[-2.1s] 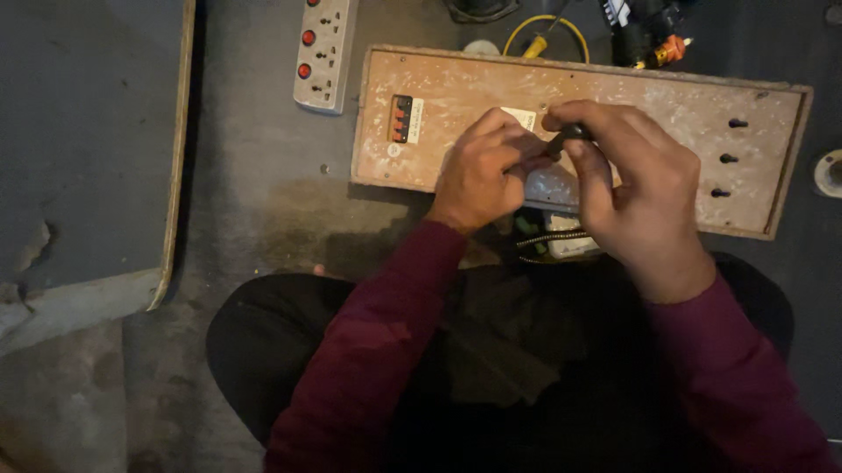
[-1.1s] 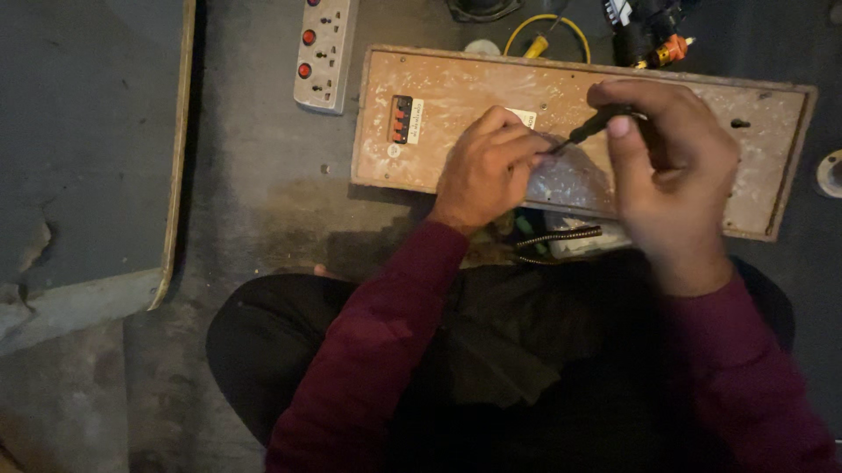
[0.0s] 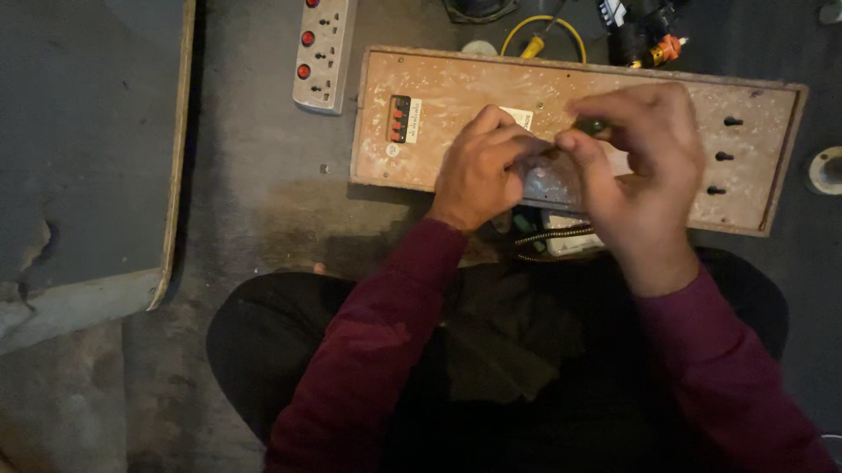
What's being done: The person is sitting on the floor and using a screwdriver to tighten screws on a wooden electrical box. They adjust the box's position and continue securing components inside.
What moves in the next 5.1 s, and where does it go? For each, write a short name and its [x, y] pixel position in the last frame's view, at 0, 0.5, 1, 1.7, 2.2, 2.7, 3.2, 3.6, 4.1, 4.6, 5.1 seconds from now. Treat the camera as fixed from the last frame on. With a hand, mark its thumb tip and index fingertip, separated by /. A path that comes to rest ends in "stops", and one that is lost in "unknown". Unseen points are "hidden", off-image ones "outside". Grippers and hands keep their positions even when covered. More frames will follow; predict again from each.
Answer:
green-handled screwdriver: [579, 133] [571, 133] [572, 127] [571, 131] [582, 124] [582, 123] [591, 128] [591, 119] [582, 121] [578, 120] [569, 129]
right hand: [567, 130]/[578, 102] [568, 109]/[580, 78] [588, 120]/[589, 79] [571, 117]/[583, 77] [599, 112]/[605, 77] [575, 131]/[591, 78] [575, 116]/[594, 62] [568, 120]/[594, 75] [572, 128]/[595, 65] [566, 135]/[589, 86] [556, 149]/[579, 99]

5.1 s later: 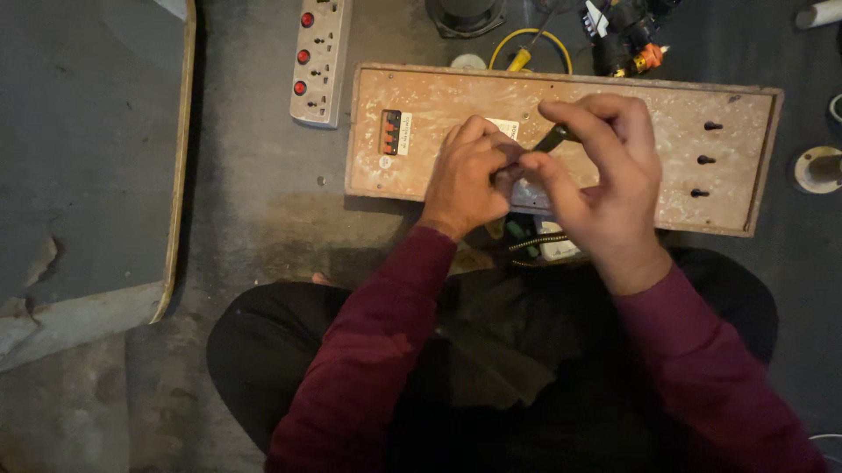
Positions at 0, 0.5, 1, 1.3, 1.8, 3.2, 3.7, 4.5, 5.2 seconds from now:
green-handled screwdriver: [549, 142] [556, 136] [554, 138] [554, 134] [559, 136] stops
left hand: [513, 173]/[522, 160] [518, 170]/[530, 155] [521, 171]/[531, 160] [510, 169]/[527, 158] [510, 169]/[529, 156] [530, 170]/[528, 158] [518, 170]/[530, 155] stops
right hand: [538, 161]/[555, 114] [542, 146]/[555, 99] [545, 151]/[558, 96] [560, 146]/[567, 88] [571, 139]/[571, 87] [563, 139]/[571, 84] [562, 136]/[572, 68] [546, 139]/[558, 115] [565, 146]/[570, 84]

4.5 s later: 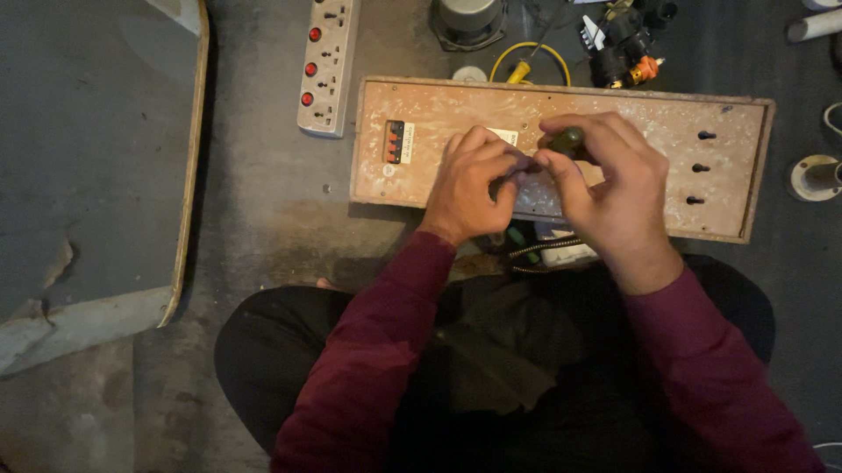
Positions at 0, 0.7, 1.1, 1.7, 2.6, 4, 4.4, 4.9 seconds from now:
green-handled screwdriver: [556, 146] [554, 148] [560, 148] [563, 146] [574, 139] [582, 135] [583, 85] [563, 67]
left hand: [509, 185]/[520, 166] [510, 183]/[528, 169] [511, 179]/[527, 163] [512, 182]/[524, 166] [517, 174]/[521, 163] [511, 164]/[530, 135] [518, 124]/[529, 99] [523, 110]/[534, 93]
right hand: [541, 151]/[551, 129] [558, 157]/[560, 99] [553, 138]/[569, 85] [550, 142]/[575, 79] [563, 132]/[577, 91] [570, 140]/[600, 79] [577, 88]/[610, 45] [550, 67]/[573, 16]

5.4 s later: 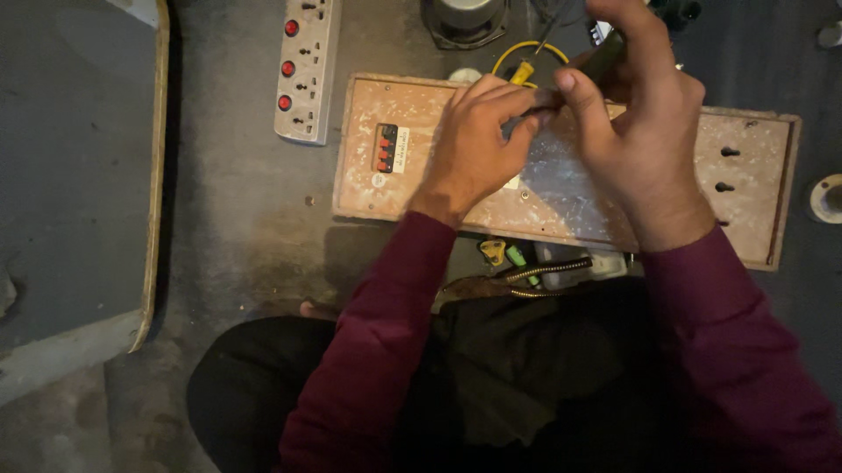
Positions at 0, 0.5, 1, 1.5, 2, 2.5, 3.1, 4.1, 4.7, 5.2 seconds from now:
green-handled screwdriver: [584, 74] [586, 75] [578, 81] [577, 85] [591, 82] [583, 82] [584, 87] [618, 90] stops
left hand: [537, 121]/[545, 109] [541, 126]/[548, 108] [540, 129]/[544, 106] [545, 129]/[547, 111] [546, 132]/[553, 113] [529, 135]/[549, 117] [531, 138]/[542, 113] [533, 141]/[540, 126] [531, 143]/[540, 138] [531, 142]/[540, 141]
right hand: [567, 72]/[602, 13] [552, 83]/[597, 24] [589, 79]/[618, 22] [598, 80]/[612, 37] [617, 71]/[646, 5] [571, 94]/[604, 32] [583, 93]/[613, 22] [634, 66]/[681, 15] [640, 62]/[673, 24] [641, 60]/[673, 28]

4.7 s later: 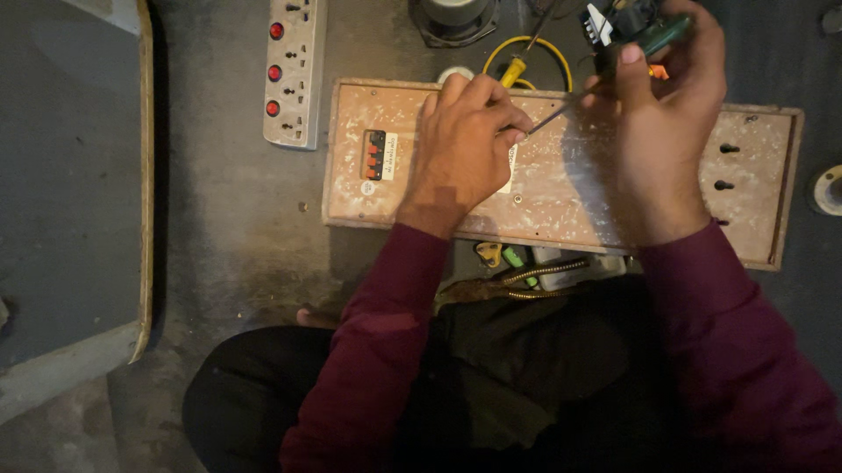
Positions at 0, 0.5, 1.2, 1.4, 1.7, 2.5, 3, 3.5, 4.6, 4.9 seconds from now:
green-handled screwdriver: [606, 78] [608, 79] [607, 78] [608, 75] [602, 69] [610, 80] [610, 75] [613, 79] [398, 13] [315, 32]
white power strip with red switches: [295, 62] [295, 62] [295, 62] [295, 62] [295, 62] [295, 62] [295, 62] [295, 62] [295, 62] [291, 10]
left hand: [518, 136]/[527, 130] [518, 135]/[527, 134] [519, 135]/[524, 130] [518, 133]/[526, 130] [522, 136]/[526, 127] [522, 134]/[522, 125] [524, 130]/[522, 126] [527, 130]/[526, 123] [342, 98]/[351, 60] [329, 92]/[280, 53]
right hand: [628, 48]/[662, 6] [629, 46]/[662, 11] [629, 50]/[666, 13] [616, 51]/[663, 7] [562, 88]/[584, 59] [576, 85]/[591, 82] [573, 88]/[595, 73] [580, 86]/[594, 77] [366, 25]/[376, 27] [311, 53]/[332, 51]

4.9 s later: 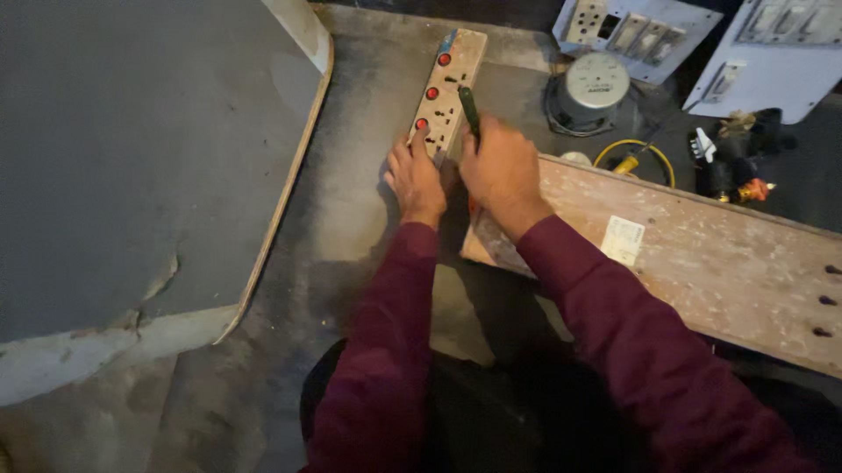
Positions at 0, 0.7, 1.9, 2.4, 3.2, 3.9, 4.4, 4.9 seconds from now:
green-handled screwdriver: [472, 118] [471, 139] [817, 272] outside [750, 223] [787, 234] [794, 235] [755, 229]
white power strip with red switches: [446, 97] [431, 73] [805, 227] outside outside stops
left hand: [450, 162]/[421, 126] [431, 116]/[422, 113] [721, 262]/[703, 230] outside [721, 235]/[725, 214] [695, 245]/[722, 229] [687, 239]/[723, 225] [678, 233]/[716, 217]
right hand: [466, 133]/[479, 134] [462, 140]/[471, 123] [758, 255]/[720, 247] outside [737, 216]/[719, 217] [757, 223]/[790, 215] [769, 226]/[795, 215] [725, 222]/[740, 214]

